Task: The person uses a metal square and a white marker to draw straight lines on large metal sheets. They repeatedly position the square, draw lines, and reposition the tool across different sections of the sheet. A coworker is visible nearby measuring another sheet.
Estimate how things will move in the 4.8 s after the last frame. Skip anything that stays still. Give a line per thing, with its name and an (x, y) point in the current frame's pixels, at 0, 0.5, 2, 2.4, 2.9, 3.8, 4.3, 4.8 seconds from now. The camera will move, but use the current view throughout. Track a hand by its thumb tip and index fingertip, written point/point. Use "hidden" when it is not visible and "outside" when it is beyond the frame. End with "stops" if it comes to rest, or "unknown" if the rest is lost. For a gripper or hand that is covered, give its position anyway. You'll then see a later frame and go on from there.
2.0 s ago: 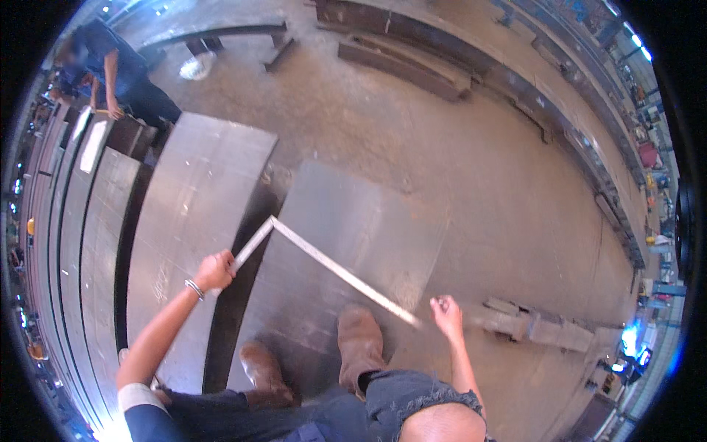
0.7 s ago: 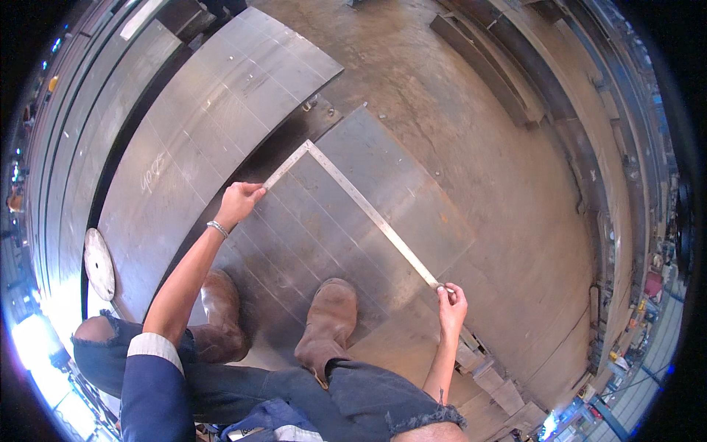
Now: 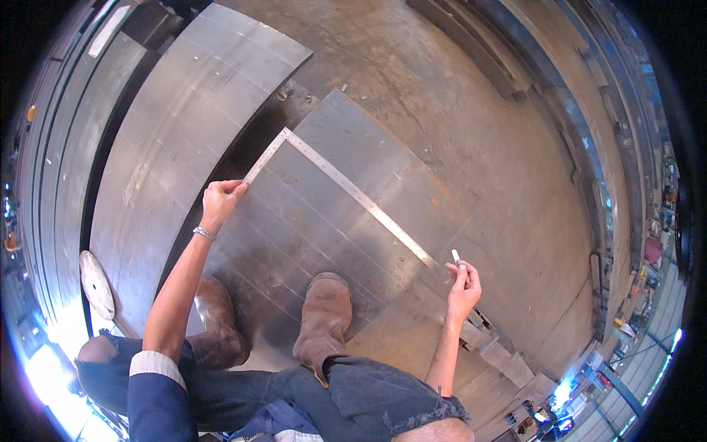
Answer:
white chalk marker: (456, 257) (462, 256) (410, 221) (408, 160) (341, 152) (330, 165) (403, 213) (454, 250)
left hand: (245, 187)/(239, 184) (242, 187)/(237, 183) (238, 189)/(234, 186) (239, 190)/(235, 186) (244, 189)/(239, 186) (244, 188)/(239, 185) (240, 186)/(236, 182) (247, 170)/(242, 169)
right hand: (464, 265)/(459, 261) (468, 267)/(467, 261) (418, 233)/(417, 227) (413, 178)/(416, 170) (350, 164)/(353, 158) (342, 173)/(345, 174) (456, 280)/(459, 280) (457, 257)/(457, 259)

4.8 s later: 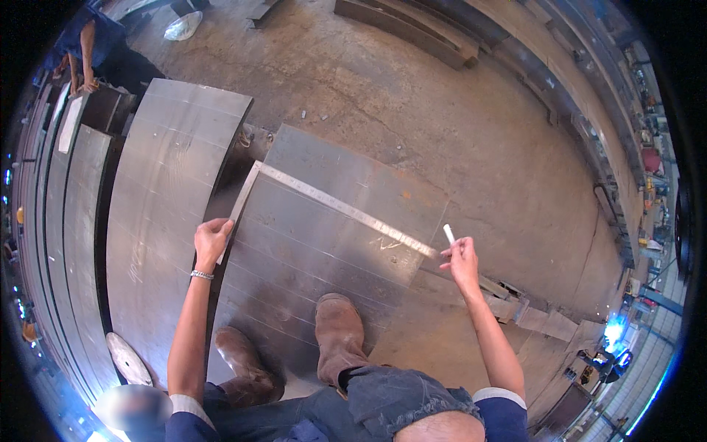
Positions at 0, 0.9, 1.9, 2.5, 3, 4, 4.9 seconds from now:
L-shaped metal square: (308, 190) (310, 175) (314, 175) (298, 170) (282, 159) (318, 173) (102, 172)
white chalk marker: (450, 235) (454, 218) (456, 218) (284, 143) (273, 148) (463, 215) (415, 187)
left hand: (233, 221)/(229, 221) (238, 215)/(236, 218) (238, 213)/(234, 218) (243, 214)/(239, 217) (245, 214)/(240, 217) (240, 208)/(235, 210) (47, 229)/(60, 235)
right hand: (454, 241)/(456, 243) (459, 225)/(461, 227) (461, 225)/(464, 226) (296, 150)/(297, 146) (284, 158)/(285, 154) (470, 226)/(474, 222) (421, 193)/(419, 193)

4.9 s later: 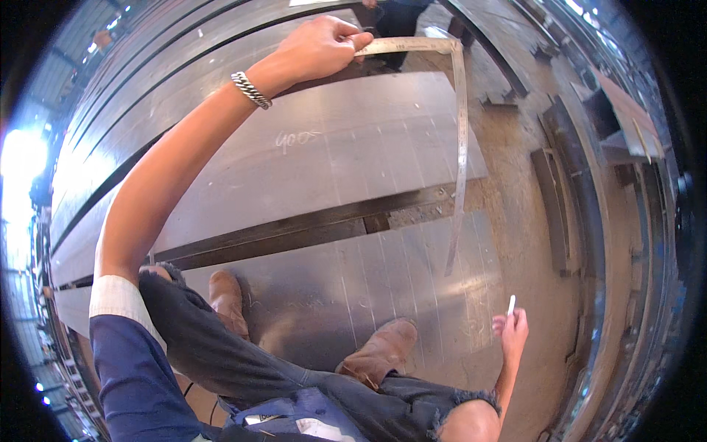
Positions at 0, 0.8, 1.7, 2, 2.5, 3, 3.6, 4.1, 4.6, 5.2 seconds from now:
L-shaped metal square: (462, 110) (274, 76) (123, 170) (102, 196) (86, 113) (141, 47) (141, 39) (130, 57) (107, 84) (72, 127)
white chalk marker: (511, 305) (496, 320) (241, 84) (213, 102) (228, 86) (240, 74) (297, 50) hidden hidden hidden
left hand: (363, 40)/(347, 55) (218, 90)/(223, 102) (106, 226)/(116, 231) (92, 255)/(101, 258) (65, 170)/(72, 180) (107, 80)/(105, 96) (105, 78)/(112, 86) (103, 100)/(110, 105) (97, 124)/(105, 126) (71, 156)/(79, 155)
right hand: (512, 311)/(509, 310) (487, 327)/(491, 315) (232, 91)/(241, 86) (208, 108)/(213, 104) (187, 84)/(192, 88) (231, 68)/(237, 74) (295, 43)/(296, 49) (255, 23)/(259, 26) (179, 40)/(185, 39) (184, 137)/(188, 133)

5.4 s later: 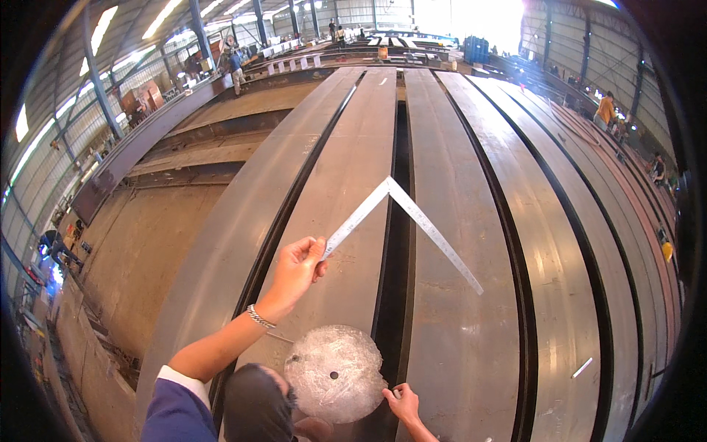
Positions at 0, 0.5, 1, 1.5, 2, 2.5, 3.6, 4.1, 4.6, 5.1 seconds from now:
L-shaped metal square: (416, 214) (362, 226) (334, 207) (340, 234) (350, 249) (356, 238) (367, 252) (372, 255) (370, 258) (370, 261)
left hand: (326, 238)/(331, 257) (238, 262)/(250, 283) (257, 256)/(256, 279) (272, 261)/(271, 281) (287, 267)/(283, 285) (288, 270)/(279, 287) (300, 272)/(290, 290) stops
right hand: (389, 391)/(399, 388) (387, 381)/(384, 371) (364, 351)/(367, 349) (365, 364)/(368, 364) (365, 365)/(367, 364) (359, 368)/(360, 364) (356, 360)/(356, 358) (357, 360)/(356, 358) (348, 357)/(346, 347) (346, 369)/(342, 355)

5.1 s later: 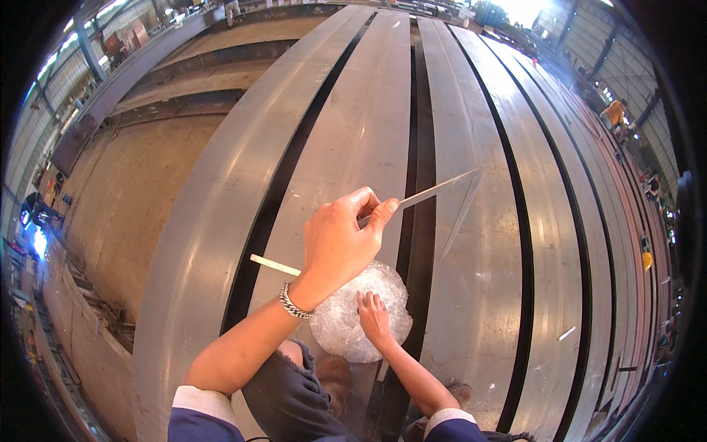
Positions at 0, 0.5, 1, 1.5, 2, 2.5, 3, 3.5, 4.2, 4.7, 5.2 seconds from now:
L-shaped metal square: (471, 193) (472, 196) (472, 197) (477, 197) (469, 202) stops

